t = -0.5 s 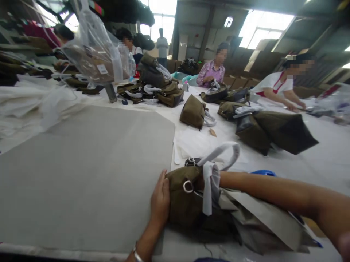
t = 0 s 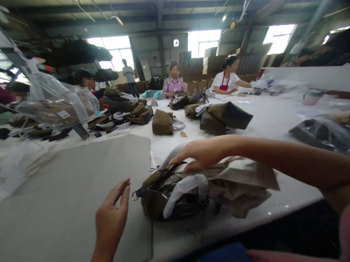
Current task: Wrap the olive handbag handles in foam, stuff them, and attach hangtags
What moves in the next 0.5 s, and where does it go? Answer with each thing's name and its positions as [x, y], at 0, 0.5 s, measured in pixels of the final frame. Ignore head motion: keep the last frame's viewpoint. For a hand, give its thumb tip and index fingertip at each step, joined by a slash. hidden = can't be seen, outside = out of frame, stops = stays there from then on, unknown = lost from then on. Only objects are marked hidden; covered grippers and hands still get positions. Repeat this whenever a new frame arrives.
olive handbag with foam-wrapped handles: [175, 195] [206, 211]
crumpled beige stuffing paper: [241, 184] [248, 176]
left hand: [129, 188]/[129, 181] [250, 180]/[259, 143]
right hand: [184, 172]/[168, 168] [262, 175]/[253, 153]

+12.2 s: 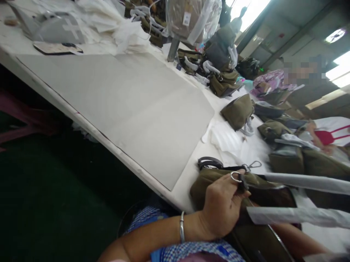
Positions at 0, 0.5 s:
olive handbag with foam-wrapped handles: [249, 213] [262, 219]
left hand: [250, 192]/[249, 172] [221, 162]/[223, 152]

